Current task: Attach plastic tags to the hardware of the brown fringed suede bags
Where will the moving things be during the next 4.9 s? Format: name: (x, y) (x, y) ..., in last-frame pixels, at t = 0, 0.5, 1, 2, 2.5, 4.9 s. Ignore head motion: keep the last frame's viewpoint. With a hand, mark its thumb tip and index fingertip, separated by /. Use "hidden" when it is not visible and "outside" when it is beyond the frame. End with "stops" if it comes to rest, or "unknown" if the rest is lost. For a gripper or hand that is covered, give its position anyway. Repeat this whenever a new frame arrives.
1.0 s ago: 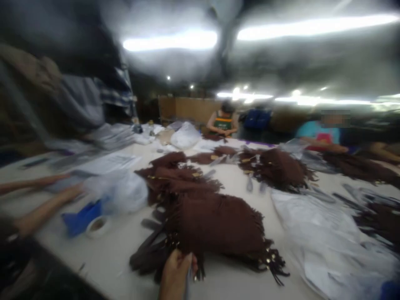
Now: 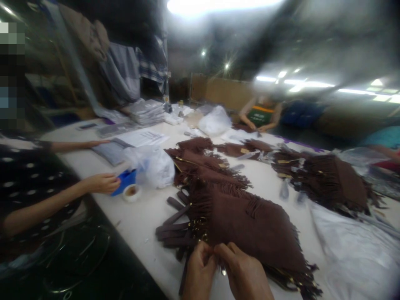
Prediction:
zipper pull in a clear plastic sleeve: hidden hidden hidden (217, 264) hidden (218, 275)
right hand: (229, 259)/(218, 258) (231, 258)/(219, 256) (230, 257)/(221, 257) (229, 257)/(216, 244) (231, 258)/(215, 242) (223, 252)/(225, 261)

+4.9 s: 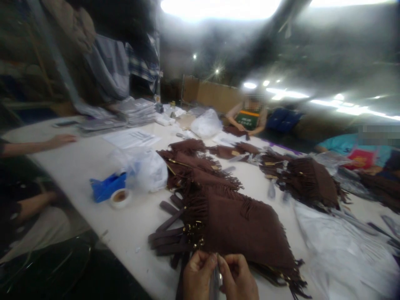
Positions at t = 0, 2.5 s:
zipper pull in a clear plastic sleeve: (216, 280) (218, 272)

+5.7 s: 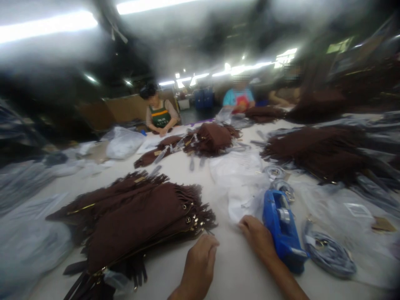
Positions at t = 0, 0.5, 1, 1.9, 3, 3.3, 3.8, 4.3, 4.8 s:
small clear plastic sleeve: hidden (238, 224) (239, 224) (164, 294) outside outside outside outside outside
left hand: (214, 247)/(221, 248) (231, 232)/(237, 222) (234, 232)/(239, 222) outside outside outside outside outside outside
right hand: (240, 224)/(243, 229) (244, 222)/(241, 222) (243, 219)/(245, 228) (168, 268)/(184, 275) outside outside outside outside outside

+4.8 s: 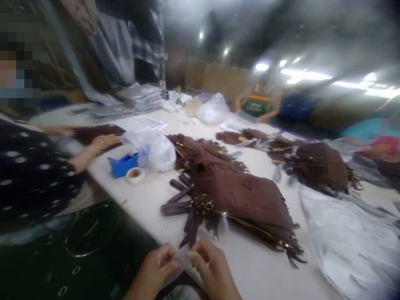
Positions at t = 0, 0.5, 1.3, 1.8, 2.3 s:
small clear plastic sleeve: (183, 260) (159, 256) (160, 258) (163, 253) (170, 252)
brown wrist strap with gold clasp: (192, 231) (186, 237) (181, 238) (182, 239) (184, 239)
left hand: (180, 261)/(175, 266) (161, 253)/(157, 264) (153, 263)/(160, 261) (153, 264)/(159, 251) (161, 263)/(167, 249)
right hand: (192, 250)/(193, 260) (190, 223)/(195, 232) (189, 223)/(190, 229) (191, 225)/(192, 232) (191, 225)/(194, 234)

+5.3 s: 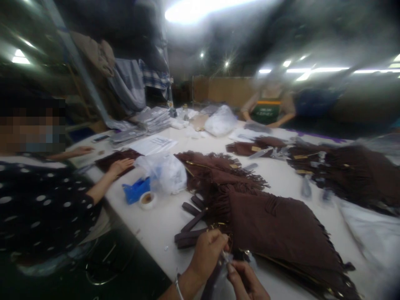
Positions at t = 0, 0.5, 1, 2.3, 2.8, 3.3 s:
small clear plastic sleeve: (219, 275) (218, 275) (216, 262) (221, 247) (221, 256) (226, 254)
brown wrist strap with gold clasp: (213, 281) (213, 281) (210, 275) (219, 254) (214, 279) (222, 278)
left hand: (226, 235)/(228, 250) (222, 240)/(227, 242) (226, 270)/(219, 259) (234, 248)/(229, 243) (223, 250)/(219, 251) (223, 253)/(220, 254)

